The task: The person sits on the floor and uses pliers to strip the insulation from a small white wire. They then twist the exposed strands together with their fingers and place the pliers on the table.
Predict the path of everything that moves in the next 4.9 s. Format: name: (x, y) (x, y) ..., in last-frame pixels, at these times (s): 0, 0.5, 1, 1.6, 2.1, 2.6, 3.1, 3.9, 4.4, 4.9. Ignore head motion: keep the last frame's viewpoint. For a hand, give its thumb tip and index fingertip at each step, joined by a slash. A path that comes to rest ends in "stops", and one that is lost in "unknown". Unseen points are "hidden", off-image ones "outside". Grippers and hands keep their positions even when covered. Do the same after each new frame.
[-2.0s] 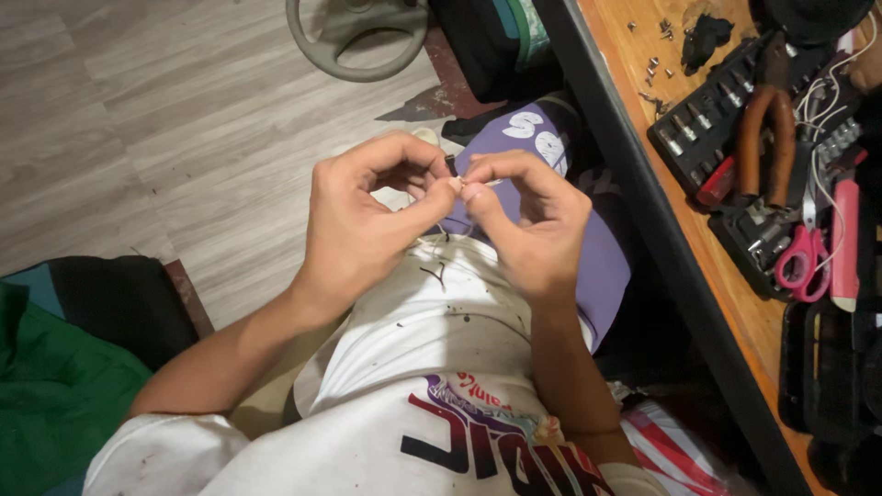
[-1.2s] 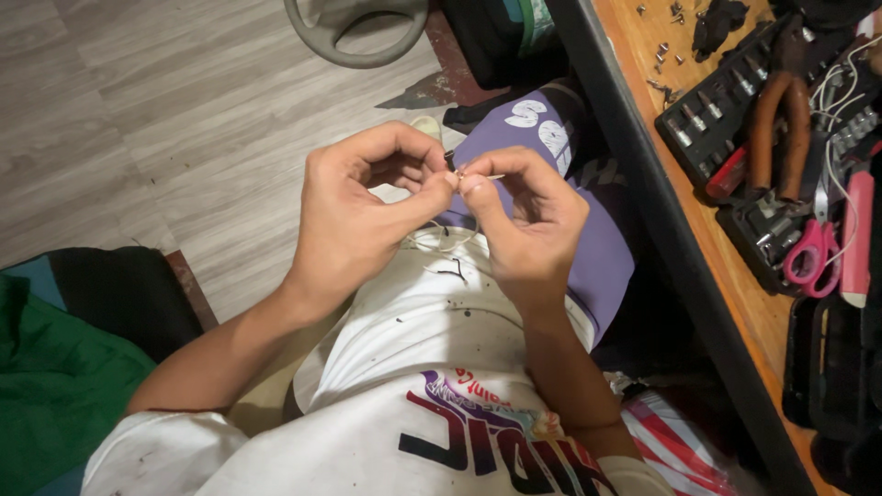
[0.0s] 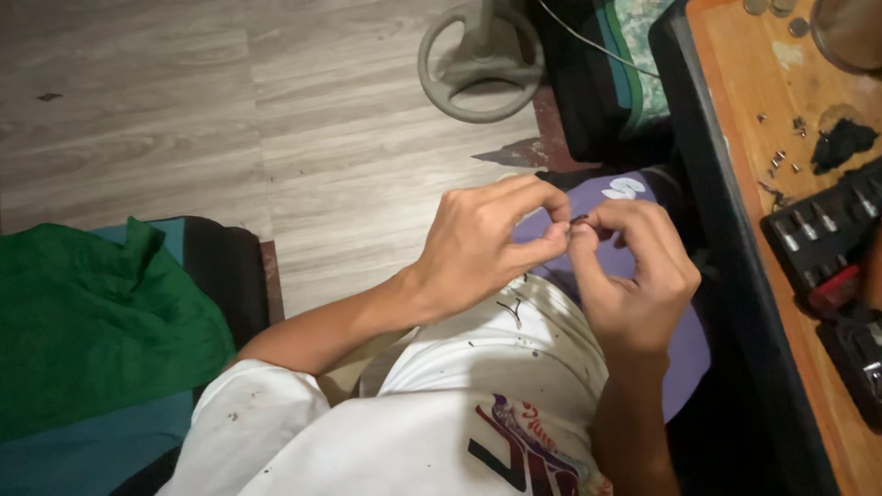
small frayed white wire with black end: (572, 225) (568, 225) (565, 238) (555, 244) (560, 242) (563, 239) (572, 240) (568, 229) (570, 236) (575, 225)
left hand: (565, 233)/(558, 214) (571, 231)/(562, 210) (555, 229)/(556, 225) (547, 237)/(543, 232) (550, 241)/(545, 234) (557, 234)/(549, 226) (566, 234)/(560, 226) (559, 221)/(561, 214) (568, 233)/(569, 227) (572, 215)/(573, 210)
right hand: (582, 224)/(594, 218) (577, 228)/(580, 228) (601, 229)/(608, 219) (565, 237)/(579, 233) (567, 238)/(580, 233) (572, 227)/(582, 223) (584, 235)/(589, 233) (580, 235)/(596, 224) (575, 238)/(581, 226) (596, 234)/(603, 225)

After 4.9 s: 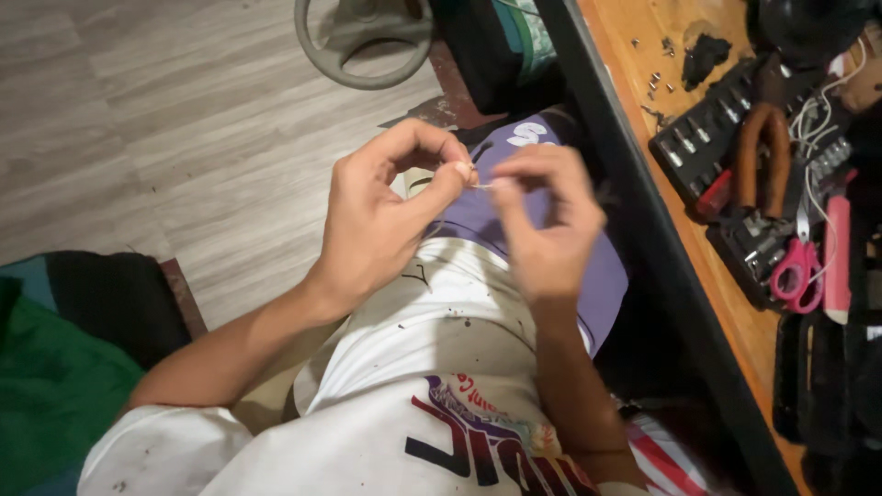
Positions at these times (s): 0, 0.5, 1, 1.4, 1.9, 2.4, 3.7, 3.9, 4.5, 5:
small frayed white wire with black end: (473, 180) (470, 183) (487, 188) (493, 194) (548, 193) (550, 191) (604, 215) (612, 221) (612, 222) (604, 220)
rusty pliers with orange-brown handles: (768, 123) (768, 123) (768, 123) (768, 123) (768, 123) (756, 130) (720, 322) (718, 299) (717, 292) (704, 287)
left hand: (463, 171)/(464, 166) (466, 174)/(464, 173) (482, 194)/(476, 179) (486, 195)/(485, 181) (552, 172)/(552, 170) (553, 174)/(555, 171) (603, 198)/(602, 192) (604, 211)/(605, 204) (605, 214)/(603, 208) (595, 210)/(594, 204)
right hand: (498, 186)/(502, 176) (491, 175)/(495, 170) (495, 187)/(490, 182) (495, 197)/(492, 189) (696, 170)/(750, 159) (710, 167)/(771, 145) (665, 376)/(703, 365) (673, 358)/(704, 352) (673, 345)/(708, 355) (671, 356)/(707, 349)

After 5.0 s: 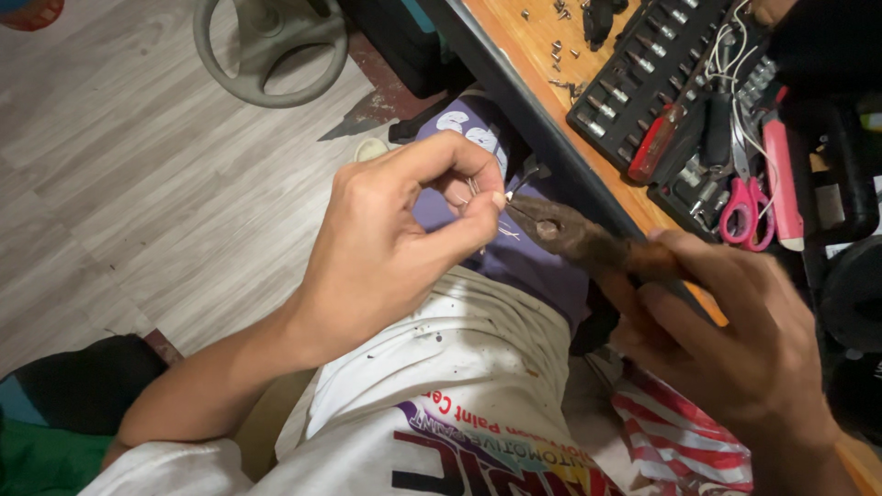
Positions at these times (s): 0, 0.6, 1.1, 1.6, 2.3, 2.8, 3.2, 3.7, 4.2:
small frayed white wire with black end: (503, 209) (518, 213) (511, 209) (520, 224) (525, 249) (507, 214) (544, 225) (565, 242) (550, 226)
rusty pliers with orange-brown handles: (616, 259) (630, 269) (650, 265) (650, 267) (650, 309) (673, 291) (756, 180) (763, 146) (775, 149)
left hand: (490, 201)/(489, 194) (512, 209)/(502, 191) (501, 228)/(516, 186) (511, 212)/(517, 194) (526, 237)/(527, 219) (508, 190)/(519, 162) (543, 202)/(544, 169) (554, 224)/(565, 201) (540, 212)/(554, 188)
right hand: (631, 312)/(660, 299) (637, 334)/(678, 304) (665, 326)/(693, 305) (670, 333)/(694, 303) (715, 400)/(696, 350) (721, 383)/(698, 340) (615, 243)/(633, 209) (595, 206)/(590, 188) (598, 206)/(596, 182)

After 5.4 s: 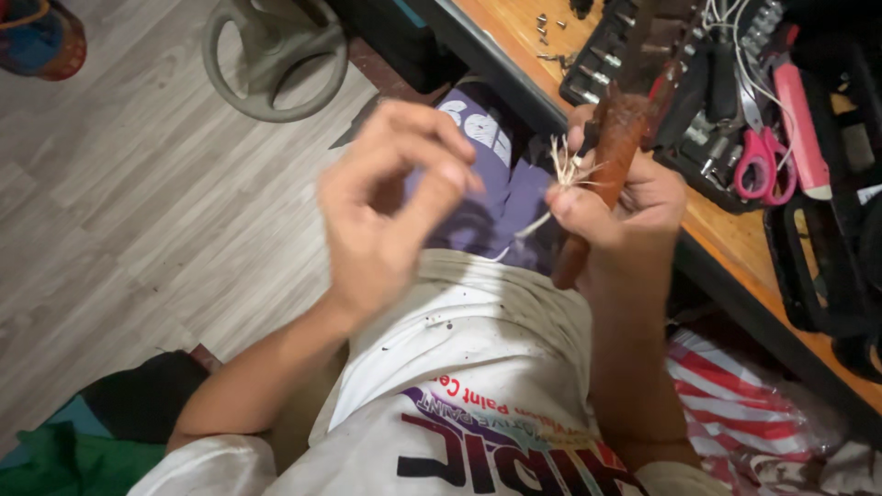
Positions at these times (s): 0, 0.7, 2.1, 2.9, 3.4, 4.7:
small frayed white wire with black end: (564, 180) (535, 211) (509, 201) (516, 200) (497, 219) (493, 198)
rusty pliers with orange-brown handles: (623, 117) (585, 130) (636, 127) (606, 121) (672, 169) (730, 153)
left hand: (460, 168)/(466, 172) (516, 201)/(518, 191) (497, 191)/(495, 186) (508, 186)/(508, 177) (487, 190)/(492, 174) (481, 170)/(496, 156)
right hand: (562, 201)/(568, 182) (533, 221)/(540, 206) (540, 207)/(539, 200) (532, 196)/(536, 188) (611, 235)/(642, 192) (656, 237)/(692, 203)

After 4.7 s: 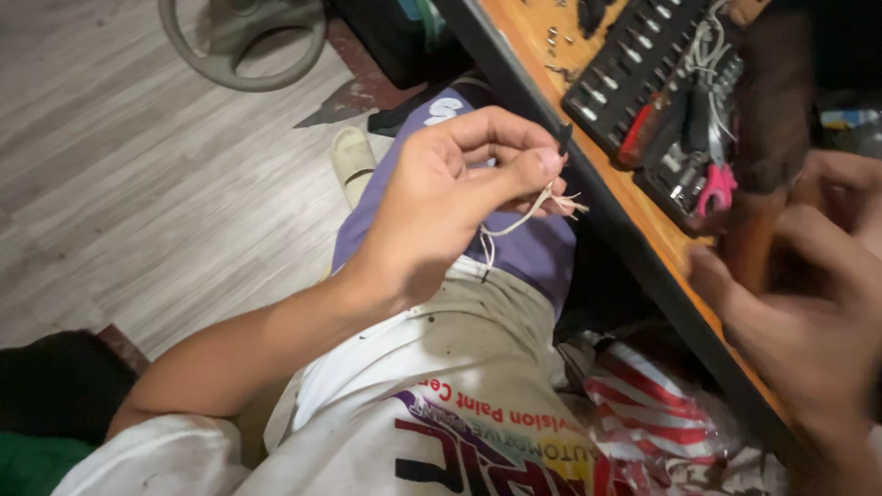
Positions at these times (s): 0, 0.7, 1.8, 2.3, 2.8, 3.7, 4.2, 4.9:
small frayed white wire with black end: (546, 193) (556, 193) (560, 201) (583, 174) (575, 178) (536, 205) (542, 202) (568, 196)
rusty pliers with orange-brown handles: (758, 193) (643, 139) (756, 154) (693, 120) (657, 135) (723, 218) (718, 219) (690, 242)
left hand: (546, 162)/(555, 150) (551, 164)/(560, 160) (553, 173)/(559, 164) (563, 178)/(557, 177) (556, 168)/(558, 165) (540, 169)/(545, 171) (546, 166)/(547, 169) (558, 180)/(550, 179)
right hand: (672, 258)/(712, 233) (568, 187)/(595, 179) (576, 185)/(604, 168) (598, 195)/(603, 176) (592, 218)/(593, 213) (720, 249)/(737, 244) (717, 251)/(740, 253) (674, 304)/(704, 269)

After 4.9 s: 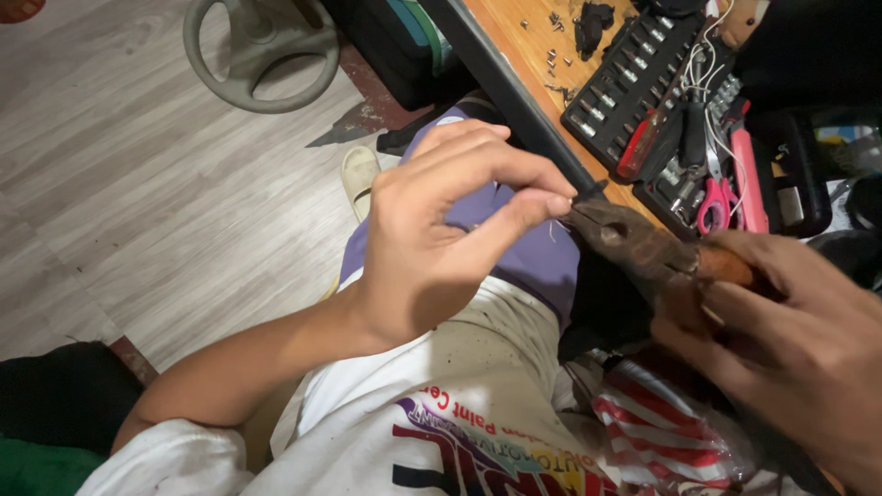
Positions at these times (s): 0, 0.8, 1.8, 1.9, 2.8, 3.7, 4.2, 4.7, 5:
small frayed white wire with black end: (562, 215) (570, 238) (582, 261) (590, 254) (581, 232) (599, 244) (598, 254) (596, 268) (593, 275)
rusty pliers with orange-brown handles: (682, 265) (656, 340) (726, 170) (725, 175) (714, 171) (732, 189) (734, 198) (747, 201) (742, 215)
left hand: (553, 199)/(545, 198) (554, 220)/(562, 213) (594, 235)/(598, 216) (594, 237)/(596, 218) (568, 236)/(599, 212) (599, 245)/(598, 226) (603, 262)/(602, 235) (591, 275)/(596, 257) (581, 283)/(588, 269)
right hand: (667, 324)/(696, 291) (660, 396)/(674, 383) (614, 240)/(632, 216) (624, 237)/(635, 217) (624, 227)/(614, 225) (622, 233)/(618, 236) (608, 243)/(611, 241) (597, 255)/(611, 240) (594, 263)/(634, 264)

